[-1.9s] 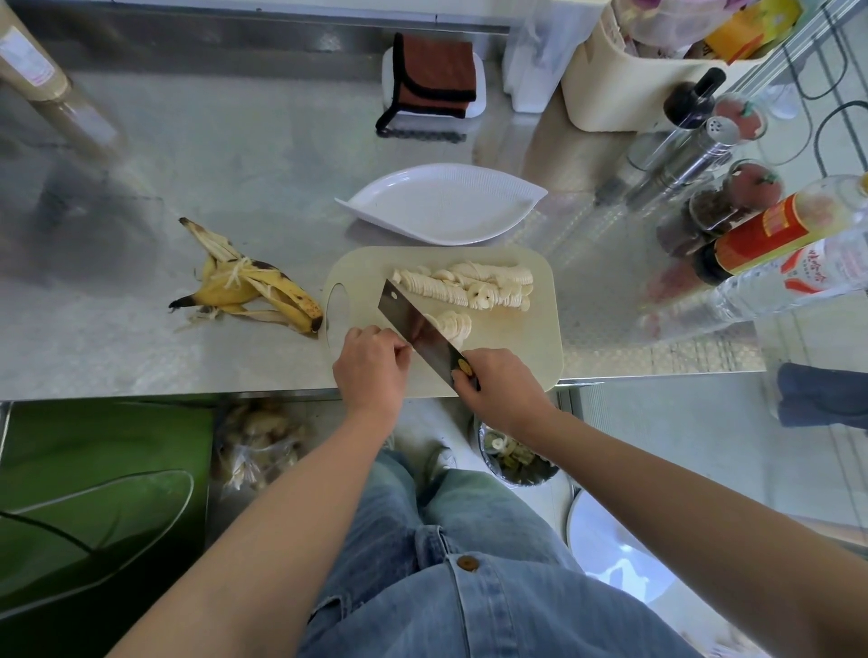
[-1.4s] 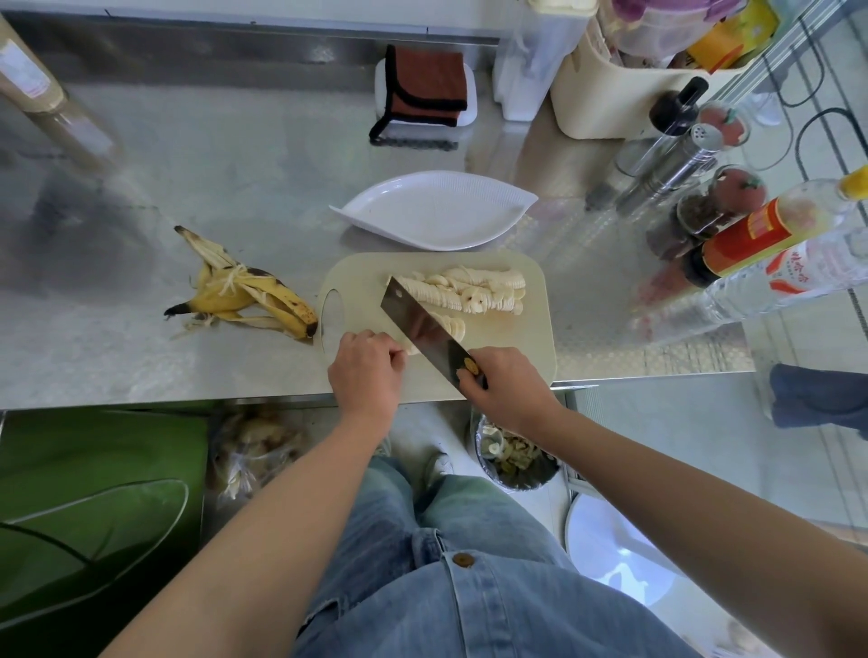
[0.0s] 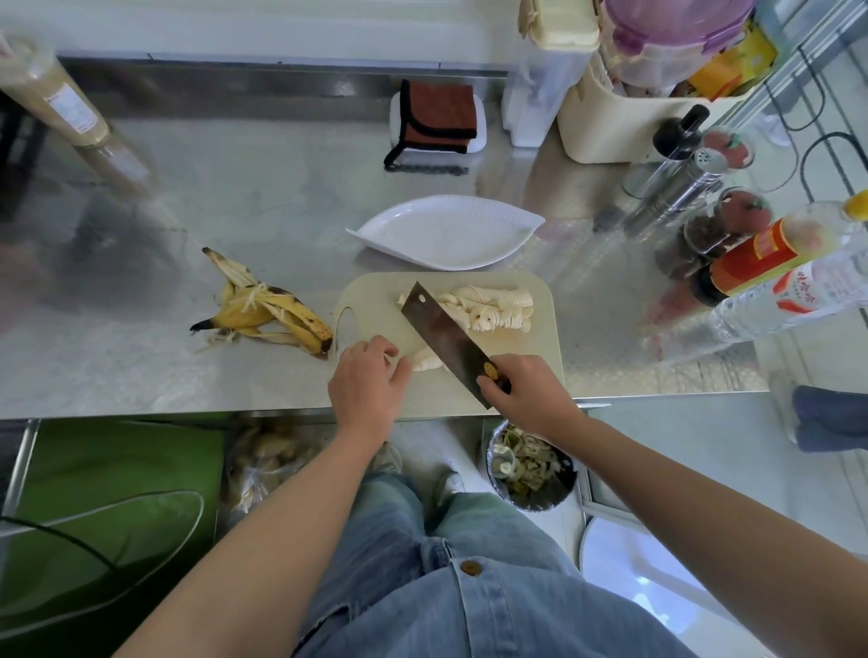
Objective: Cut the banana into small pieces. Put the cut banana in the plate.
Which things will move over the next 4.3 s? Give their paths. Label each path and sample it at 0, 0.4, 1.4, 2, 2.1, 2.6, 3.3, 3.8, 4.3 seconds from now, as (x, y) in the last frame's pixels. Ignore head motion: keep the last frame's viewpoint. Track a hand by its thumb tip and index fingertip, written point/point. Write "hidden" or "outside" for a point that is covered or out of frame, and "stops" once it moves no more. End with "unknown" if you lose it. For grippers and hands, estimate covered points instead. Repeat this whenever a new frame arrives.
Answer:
cleaver with black handle: (452, 345) (445, 359) (419, 351) (422, 348) (424, 333) (434, 259) (465, 227) (463, 235) (483, 253)
few loose banana slices: hidden (442, 358) hidden (419, 347) (412, 330) (420, 252) (457, 216) (452, 225) (474, 237)
left hand: (406, 350)/(393, 352) (402, 329)/(430, 355) (385, 339)/(411, 349) (369, 321)/(392, 337) (359, 309)/(381, 322) (413, 263)/(423, 229) (459, 234)/(477, 229) (449, 242)/(465, 235) (420, 235)/(426, 226)
right hand: (484, 375)/(504, 391) (496, 395)/(486, 373) (441, 394)/(414, 351) (438, 390)/(453, 308) (448, 381)/(472, 311) (469, 297)/(487, 264) (508, 262)/(514, 235) (505, 268)/(511, 240) (524, 280)/(530, 254)

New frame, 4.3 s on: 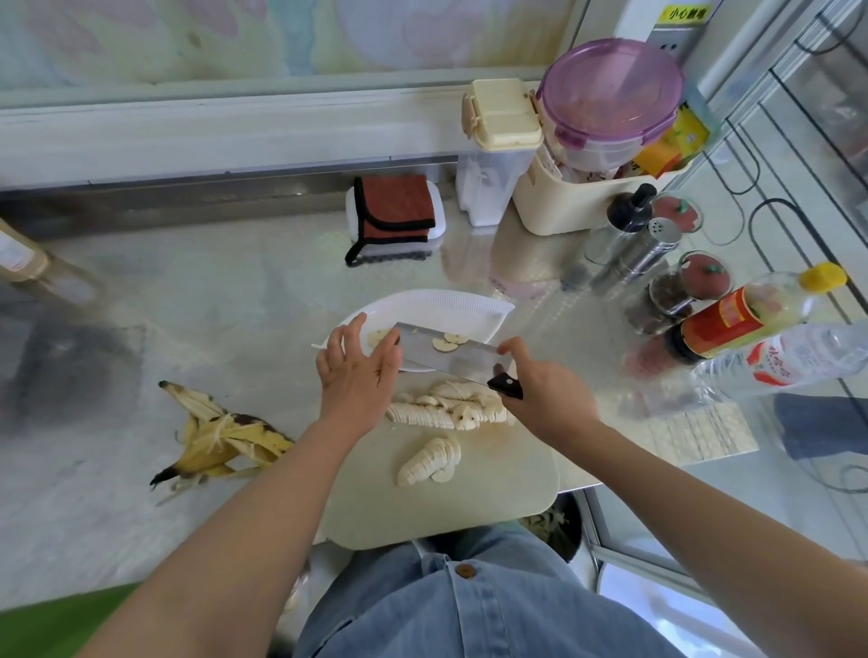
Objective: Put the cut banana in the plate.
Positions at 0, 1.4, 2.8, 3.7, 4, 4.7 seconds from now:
cleaver with black handle: (457, 355) (452, 352) (455, 331) (544, 463) (541, 498) (562, 402)
few loose banana slices: (446, 342) (449, 330) (395, 330) stops
left hand: (390, 346)/(396, 328) (401, 340)/(418, 334) (371, 336)/(354, 314) (397, 478)/(389, 464) (410, 494)/(393, 463) (416, 425)/(405, 409)
right hand: (503, 379)/(505, 352) (507, 373)/(502, 341) (490, 376)/(496, 355) (579, 496)/(591, 517) (576, 515)/(602, 549) (592, 422)/(608, 456)

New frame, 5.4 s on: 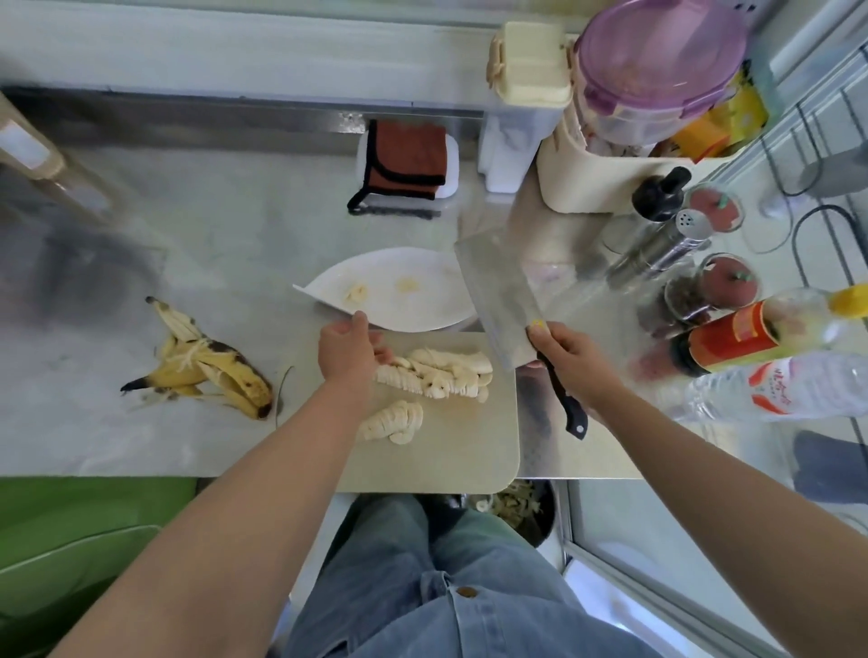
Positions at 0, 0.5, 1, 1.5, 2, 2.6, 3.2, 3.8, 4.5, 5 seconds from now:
cleaver with black handle: (505, 304) (510, 343) (498, 329) (503, 340) (489, 342) (487, 358) (504, 338) (412, 277) (426, 280) (465, 265)
white leaf-shaped plate: (401, 289) (404, 287) (389, 269) stops
neat row of banana slices: (452, 360) (452, 360) (452, 360) (452, 360) (452, 360) (453, 364) (471, 338) (379, 285) (368, 285) (371, 275)
left hand: (360, 314)/(367, 323) (362, 314)/(366, 319) (343, 289)/(349, 307) (426, 397)/(420, 369) (427, 410)/(427, 375) (428, 411)/(423, 369) (416, 397)/(416, 353) (402, 325)/(412, 293) (388, 303)/(397, 276) (391, 300)/(402, 278)
right hand: (533, 328)/(526, 351) (547, 349)/(564, 366) (532, 331)/(555, 349) (535, 337)/(543, 347) (521, 342)/(528, 348) (508, 354)/(533, 364) (528, 338)/(554, 356) (436, 271)/(465, 284) (448, 276)/(480, 287) (497, 266)/(520, 277)

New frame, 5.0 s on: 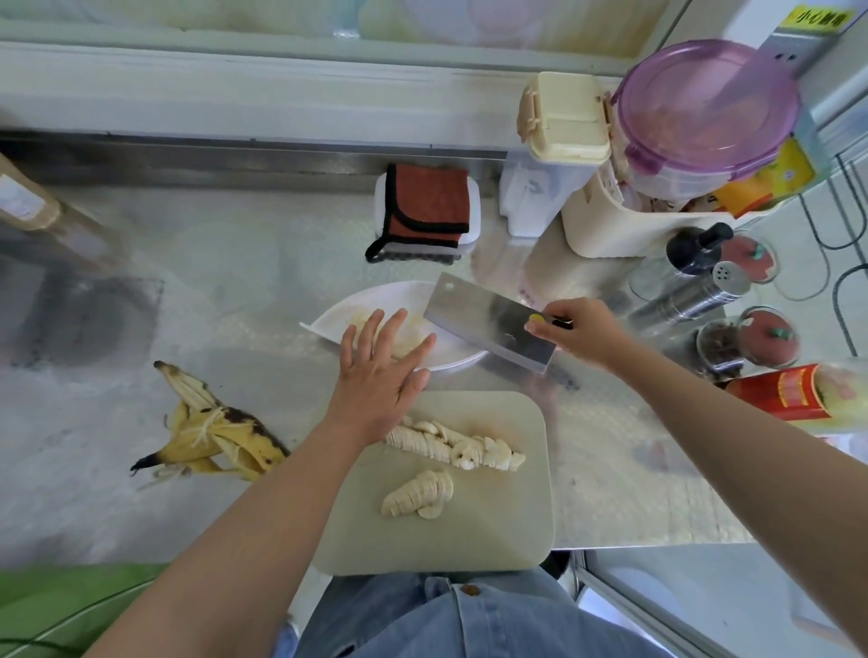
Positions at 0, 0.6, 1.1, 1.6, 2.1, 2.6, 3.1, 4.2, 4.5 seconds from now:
cleaver with black handle: (495, 323) (467, 325) (517, 396) (510, 421) (502, 429) (509, 446) (536, 440) (425, 299) (425, 302)
neat row of banana slices: (397, 336) (379, 333) stops
uneven bunch of banana slices: (481, 452) (481, 452) (481, 452) (481, 452) (486, 453) (491, 465) (513, 450) (406, 314) (395, 314)
left hand: (420, 365)/(428, 336) (392, 375)/(366, 341) (418, 442)/(418, 423) (462, 517)/(453, 464) (466, 514)/(452, 459) (460, 510)/(454, 456) (454, 495)/(445, 444) (433, 359)/(441, 326) (434, 361)/(448, 324)
right hand: (529, 323)/(556, 339) (509, 318)/(518, 320) (554, 391)/(587, 411) (543, 424)/(559, 433) (530, 437)/(548, 442) (531, 452)/(552, 464) (560, 447)/(582, 465) (451, 300)/(487, 304) (451, 302)/(484, 307)

